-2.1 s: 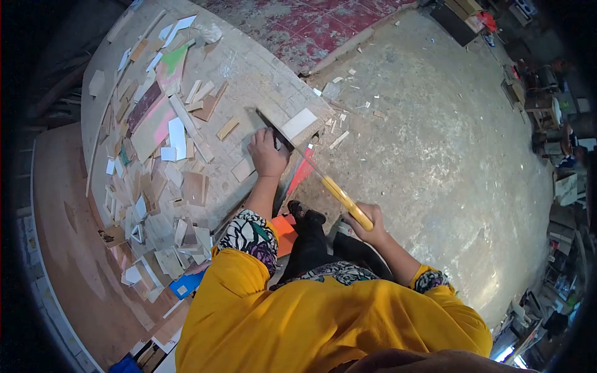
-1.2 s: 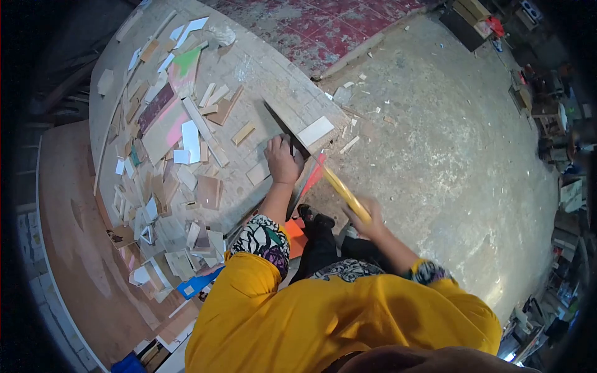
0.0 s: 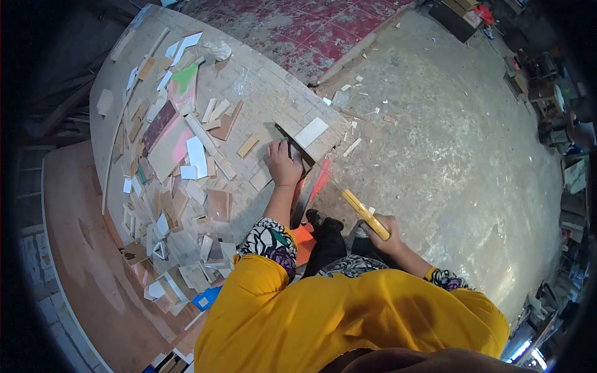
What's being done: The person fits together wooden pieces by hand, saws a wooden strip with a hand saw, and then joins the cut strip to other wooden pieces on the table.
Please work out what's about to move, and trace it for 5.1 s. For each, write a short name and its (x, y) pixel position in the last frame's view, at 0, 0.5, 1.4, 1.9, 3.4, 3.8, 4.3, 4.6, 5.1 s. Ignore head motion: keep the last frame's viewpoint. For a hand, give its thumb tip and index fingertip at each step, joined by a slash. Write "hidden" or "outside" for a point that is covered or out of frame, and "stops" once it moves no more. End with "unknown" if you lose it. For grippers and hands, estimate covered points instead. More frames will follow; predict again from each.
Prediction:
hand saw with yellow handle: (334, 181) (328, 176) (367, 166) (251, 102) (225, 93) stops
long pale wooden strip: (276, 165) (277, 165) (272, 167) (270, 170) (268, 165) (270, 170) (253, 162) stops
short pale wooden piece: (312, 131) (315, 134) (321, 137) hidden (282, 143) (281, 149) (241, 146) (237, 142) (238, 142)
left hand: (293, 154)/(287, 143) (296, 155)/(289, 143) (282, 196)/(271, 181) (271, 210)/(261, 195) (274, 172)/(265, 155) (267, 170)/(262, 172) (247, 166)/(259, 163) (242, 162)/(256, 161) (244, 166)/(255, 160)
right hand: (362, 224)/(363, 223) (353, 219)/(356, 216) (390, 198)/(395, 194) (304, 124)/(312, 115) (306, 141)/(290, 127) (301, 156)/(277, 143) (274, 135)/(262, 117) (272, 134)/(261, 121) (273, 135)/(262, 123)

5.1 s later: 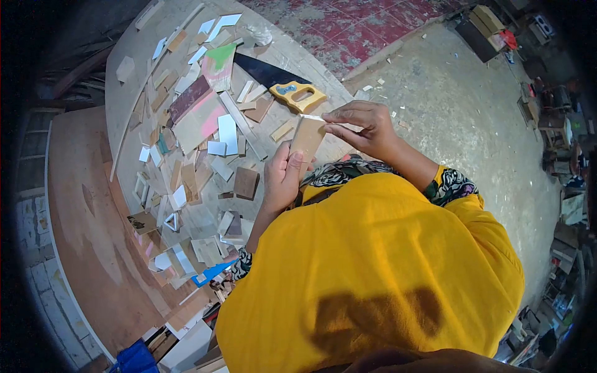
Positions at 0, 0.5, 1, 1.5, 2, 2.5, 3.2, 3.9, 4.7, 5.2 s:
long pale wooden strip: (303, 146) (306, 146) (306, 144) (305, 166) (306, 165) (300, 148) (300, 144) (297, 145) (296, 149) (288, 161)
short pale wooden piece: (311, 130) (313, 128) (314, 128) (310, 130) (314, 129) (315, 120) (315, 117) (311, 120) (307, 123) (300, 140)
left hand: (299, 150)/(305, 146) (300, 150)/(308, 147) (301, 152)/(311, 146) (302, 147)/(313, 141) (298, 154)/(309, 151) (308, 148)/(295, 136) (310, 148)/(294, 132) (304, 150)/(289, 134) (303, 153)/(288, 138) (297, 168)/(281, 155)
right hand: (332, 129)/(326, 117) (331, 127)/(326, 117) (326, 128)/(321, 109) (319, 115)/(317, 109) (325, 114)/(323, 112) (328, 107)/(327, 106) (329, 104)/(328, 102) (327, 104)/(323, 104) (322, 110)/(317, 102) (314, 138)/(292, 128)

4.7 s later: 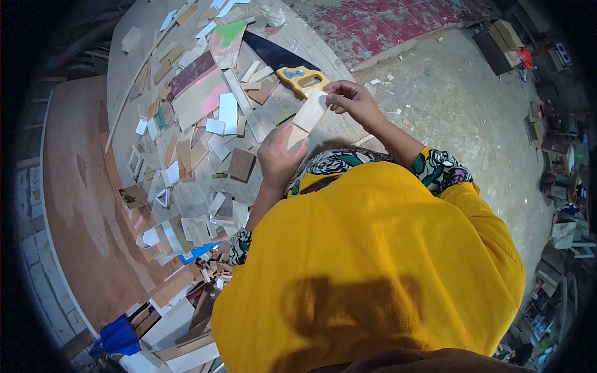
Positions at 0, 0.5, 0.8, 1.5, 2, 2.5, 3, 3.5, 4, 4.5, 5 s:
hand saw with yellow handle: (285, 62) (285, 62) (285, 62) (276, 66) (363, 138) (362, 180) (354, 182) (355, 182) (352, 183) (348, 173) (350, 175)
long pale wooden strip: (298, 136) (288, 148) (286, 147) (275, 160) (308, 157) (337, 133) stops
short pale wooden piece: (312, 110) (302, 126) (253, 87) (237, 92) stops
left hand: (304, 142)/(290, 125) (296, 156)/(281, 141) (288, 165)/(273, 153) (275, 179)/(261, 168) (304, 167)/(299, 151) (331, 144)/(326, 129) (327, 142)/(321, 129) stops
right hand: (329, 99)/(325, 91) (317, 127)/(296, 114) (276, 99)/(271, 81) (308, 88)/(306, 81) (388, 178)/(390, 175) (377, 219)/(381, 225) (365, 224)/(370, 230) (365, 224)/(370, 227) (361, 225)/(365, 227) (354, 215)/(360, 218) (355, 218)/(361, 222)

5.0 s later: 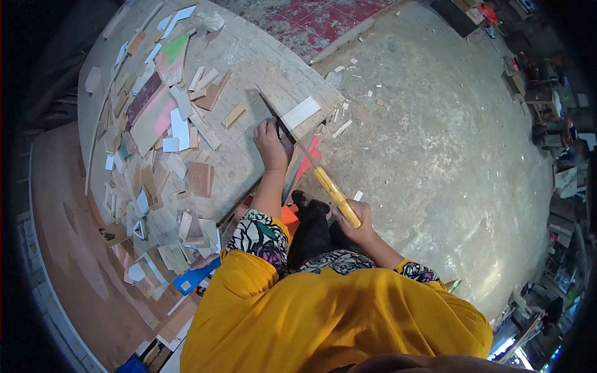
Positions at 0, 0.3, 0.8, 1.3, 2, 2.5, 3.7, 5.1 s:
hand saw with yellow handle: (311, 159) (310, 160) (316, 164) (318, 162) (304, 142) (301, 143) (294, 128) (386, 151)
left hand: (280, 133)/(275, 119) (279, 130)/(275, 119) (282, 133)/(274, 120) (277, 129)/(272, 119) (284, 135)/(276, 121) (286, 133)/(277, 121) (285, 133)/(278, 119) (277, 112)/(296, 101)
right hand: (332, 211)/(342, 215) (333, 210)/(340, 212) (343, 215)/(350, 215) (345, 213)/(354, 214) (329, 192)/(335, 190) (328, 194)/(334, 194) (320, 176)/(325, 174) (402, 204)/(403, 206)

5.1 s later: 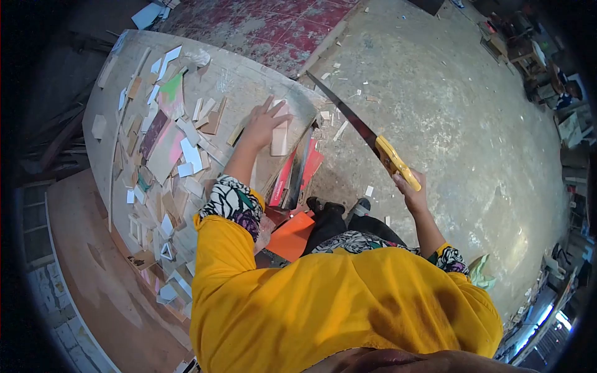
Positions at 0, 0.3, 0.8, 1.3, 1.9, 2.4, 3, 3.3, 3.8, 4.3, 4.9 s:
hand saw with yellow handle: (368, 134) (347, 150) (317, 158) (314, 153) (298, 146) (289, 141) (309, 152) (306, 151) (307, 151) (315, 154) (299, 148)
long pale wooden strip: (279, 129) (280, 116) (279, 113) (281, 114) (285, 130) (287, 130) (285, 132) (284, 130) stops
left hand: (270, 123)/(284, 111) (278, 130)/(269, 118) (274, 127)/(266, 116) (275, 127)/(266, 118) (281, 144)/(272, 134) (283, 144)/(273, 134) (281, 145)/(273, 135) (282, 143)/(274, 133) (283, 141)/(274, 131) (283, 141)/(276, 131) (285, 143)/(279, 134)
right hand: (394, 177)/(396, 179) (377, 188)/(380, 190) (347, 201)/(354, 200) (344, 194)/(347, 191) (329, 181)/(333, 180) (325, 176)/(328, 174) (344, 188)/(348, 188) (339, 188)/(344, 188) (338, 190)/(344, 189) (346, 191)/(351, 193) (327, 186)/(333, 185)

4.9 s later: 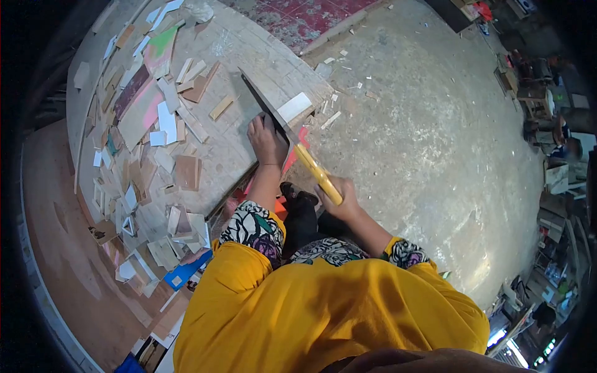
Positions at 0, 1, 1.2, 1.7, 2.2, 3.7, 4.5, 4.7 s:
hand saw with yellow handle: (293, 139) (295, 140) (285, 138) (279, 124) (299, 140) (291, 132) (287, 130) (307, 157)
long pale wooden strip: (285, 115) (282, 112) (276, 111) (275, 109) stops
left hand: (277, 129)/(272, 117) (274, 124)/(269, 112) (269, 120)/(263, 109) (270, 122)/(264, 108) (266, 117)/(260, 105) (268, 116)/(264, 105) (263, 113)/(257, 99) (265, 112)/(261, 103)
right hand: (316, 189)/(322, 189) (318, 188)/(326, 191) (310, 187)/(318, 191) (306, 174)/(310, 174) (327, 192)/(332, 194) (317, 181)/(323, 182) (311, 175)/(318, 181) (329, 204)/(336, 209)

